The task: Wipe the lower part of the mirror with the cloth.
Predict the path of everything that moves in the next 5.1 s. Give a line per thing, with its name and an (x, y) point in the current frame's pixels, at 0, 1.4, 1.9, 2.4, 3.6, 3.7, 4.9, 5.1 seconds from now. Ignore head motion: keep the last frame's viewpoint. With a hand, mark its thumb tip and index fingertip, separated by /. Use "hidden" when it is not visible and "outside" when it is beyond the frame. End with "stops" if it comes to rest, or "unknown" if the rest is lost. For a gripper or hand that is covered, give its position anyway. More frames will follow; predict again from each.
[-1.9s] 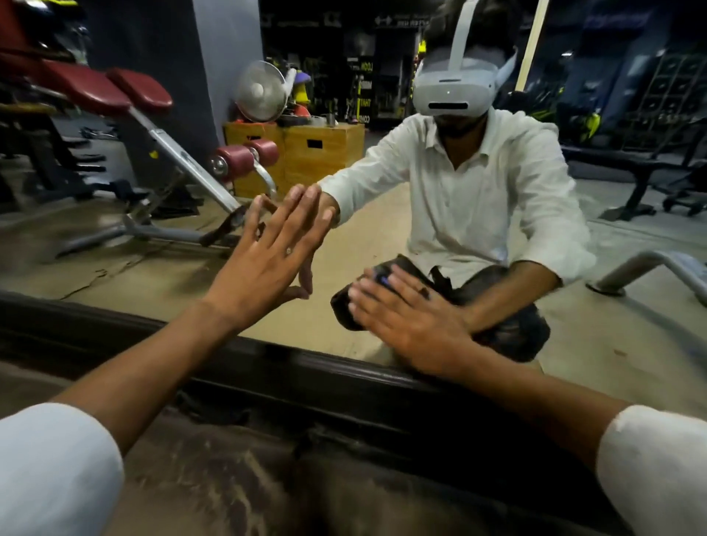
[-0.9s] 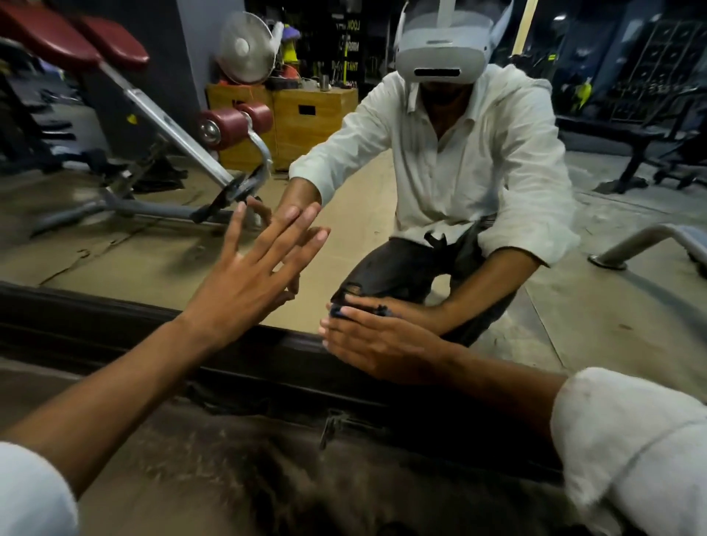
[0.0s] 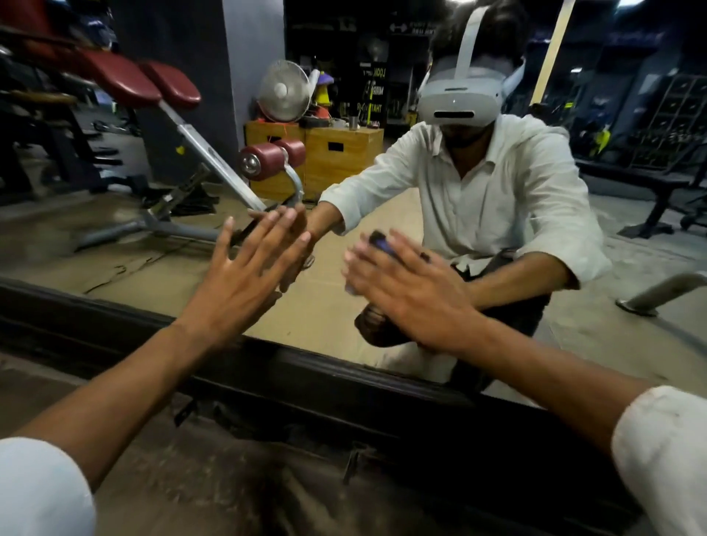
grey-blue cleaning cloth: (378, 249) (280, 317) (277, 150) (249, 288) (181, 206) (185, 169) (144, 295) (130, 278)
left hand: (272, 289)/(297, 225) (247, 272)/(267, 202) (217, 240)/(209, 159) (203, 278)/(201, 199) (147, 272)/(129, 194) (144, 267)/(128, 195) (80, 285)/(82, 215) (79, 282)/(82, 214)
right hand: (378, 286)/(356, 258) (280, 360)/(252, 335) (269, 198)/(243, 148) (252, 318)/(228, 299) (187, 239)/(162, 212) (185, 205)/(159, 169) (135, 328)/(117, 307) (125, 305)/(105, 286)

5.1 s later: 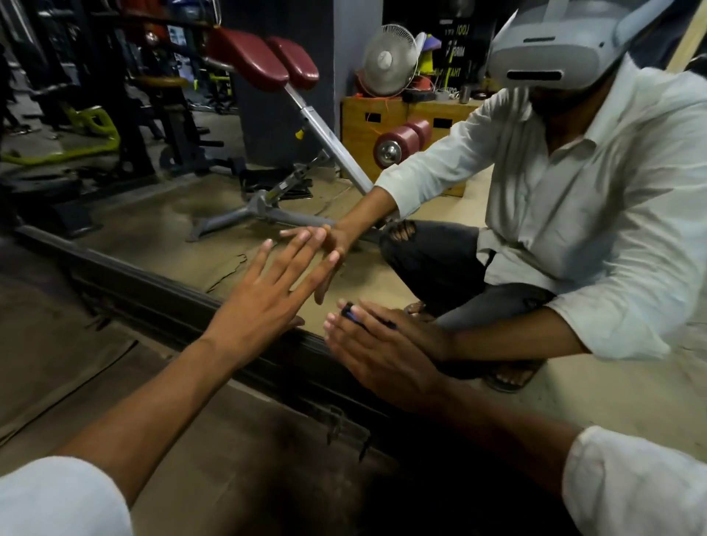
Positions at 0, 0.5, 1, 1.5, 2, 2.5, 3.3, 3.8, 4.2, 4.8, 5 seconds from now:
grey-blue cleaning cloth: (355, 316) (349, 162) (311, 311) (285, 121) (279, 294) (254, 127) (228, 282) (205, 276) (191, 240) (173, 253) (161, 247)
left hand: (302, 317)/(328, 246) (275, 260)/(265, 161) (271, 269)/(266, 176) (250, 272)/(238, 197) (247, 277)/(233, 206) (202, 248)/(196, 174) (171, 291)/(178, 232) (162, 286)/(177, 232) (149, 258)/(146, 202) (139, 238)/(112, 164) (136, 232)/(113, 164)
right hand: (353, 350)/(330, 325) (337, 212)/(315, 172) (306, 342)/(284, 321) (261, 160)/(271, 116) (274, 325)/(254, 302) (255, 152)/(246, 99) (223, 318)/(203, 292) (193, 310)/(184, 286) (191, 268)/(171, 248) (171, 278)/(158, 263) (160, 272)/(156, 257)

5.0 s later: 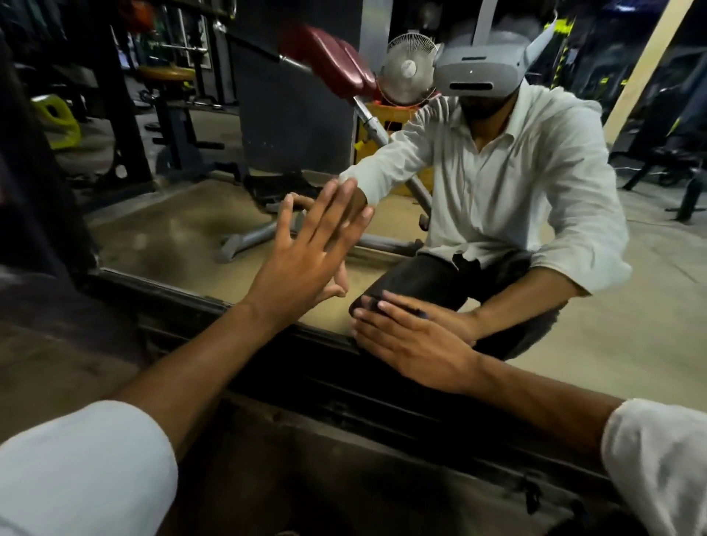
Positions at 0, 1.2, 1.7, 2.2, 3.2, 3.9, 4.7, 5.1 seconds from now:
grey-blue cleaning cloth: (372, 305) (363, 123) (302, 281) (270, 294) (246, 289) (206, 260) (138, 220) (73, 178)
left hand: (346, 288)/(360, 206) (288, 278)/(293, 212) (224, 281)/(257, 223) (194, 283)/(229, 228) (203, 262)/(215, 221) (157, 256)/(159, 204) (87, 280)/(95, 208) (64, 283)/(68, 218)
right hand: (382, 340)/(362, 317) (351, 175)/(337, 119) (301, 325)/(273, 294) (278, 332)/(249, 303) (249, 319)/(227, 299) (202, 295)/(182, 272) (137, 250)/(137, 237) (76, 207)/(55, 187)

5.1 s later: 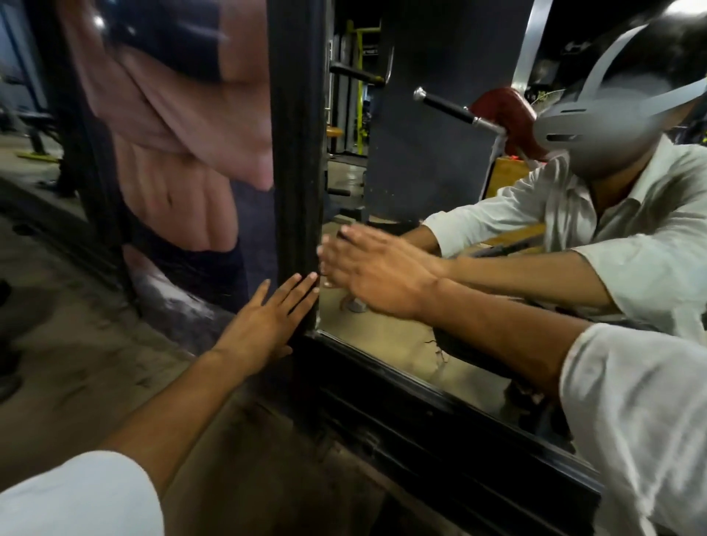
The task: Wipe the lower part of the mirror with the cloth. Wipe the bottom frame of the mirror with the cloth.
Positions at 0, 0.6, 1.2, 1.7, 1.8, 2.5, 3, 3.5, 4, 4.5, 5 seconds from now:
grey-blue cleaning cloth: (345, 245) (332, 305) (466, 287) (447, 370) (429, 359) (358, 345) (324, 363) outside hidden outside hidden
left hand: (295, 346)/(317, 281) (276, 409)/(292, 363) (372, 446)/(383, 369) (383, 449)/(386, 369) (385, 442)/(385, 367) (337, 365)/(338, 344) (306, 359)/(311, 361) outside outside unknown
right hand: (345, 276)/(323, 252) (318, 340)/(307, 312) (465, 327)/(439, 292) (460, 409)/(431, 376) (437, 398)/(411, 366) (370, 322)/(363, 339) (328, 345)/(329, 349) outside unknown

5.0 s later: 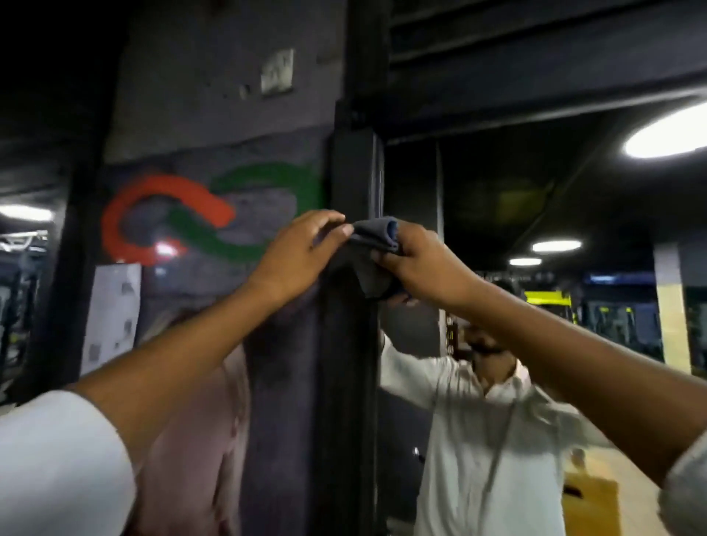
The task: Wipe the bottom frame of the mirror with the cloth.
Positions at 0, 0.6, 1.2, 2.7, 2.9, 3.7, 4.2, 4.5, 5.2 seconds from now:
grey-blue cleaning cloth: (373, 252) (362, 114) (340, 125) (326, 178) (329, 245) (332, 333) (336, 427) (338, 358) (325, 418)
left hand: (351, 230)/(345, 223) (362, 227)/(352, 148) (367, 229)/(354, 150) (353, 317)/(344, 225) (336, 349)/(338, 265) (336, 467)/(325, 365) (327, 507)/(329, 423) outside/(330, 455) outside/(327, 530)
right hand: (377, 252)/(365, 241) (373, 91)/(344, 54) (338, 128)/(328, 112) (334, 194)/(323, 163) (325, 256)/(326, 236) (345, 337)/(325, 301) (349, 443)/(327, 397) (344, 363)/(335, 329) (326, 431)/(323, 399)

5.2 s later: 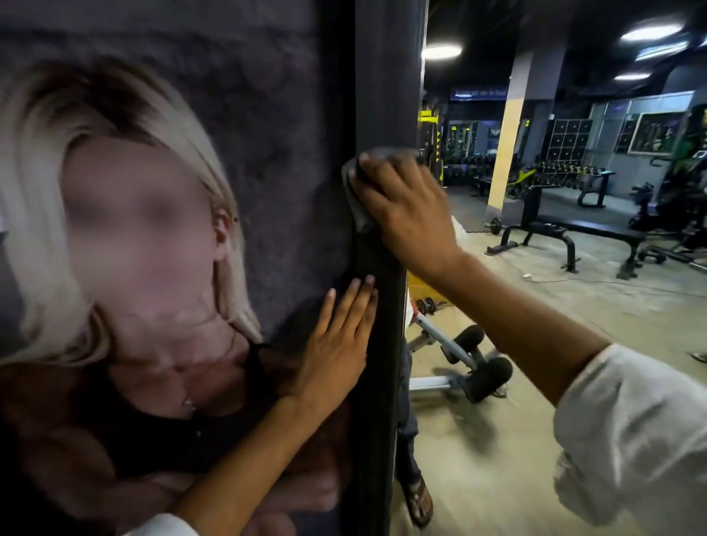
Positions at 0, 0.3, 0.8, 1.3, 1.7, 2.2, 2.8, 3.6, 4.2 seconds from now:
grey-blue cleaning cloth: (367, 186) (371, 311) (382, 343) (383, 300) (389, 356) (367, 393) (376, 396) (372, 393) (369, 390)
left hand: (362, 347)/(367, 287) (359, 398)/(359, 338) (366, 405)/(368, 349) (369, 417)/(371, 356) (361, 435)/(366, 374) (369, 470)/(364, 433) (375, 443)/(366, 417) (385, 423)/(374, 396) (384, 427)/(372, 400)
right hand: (371, 198)/(360, 166) (375, 323)/(360, 299) (382, 355)/(381, 320) (380, 306)/(382, 279) (387, 359)/(384, 333) (368, 399)/(363, 374) (372, 398)/(372, 376) (370, 392)/(369, 380) (375, 395)/(373, 386)

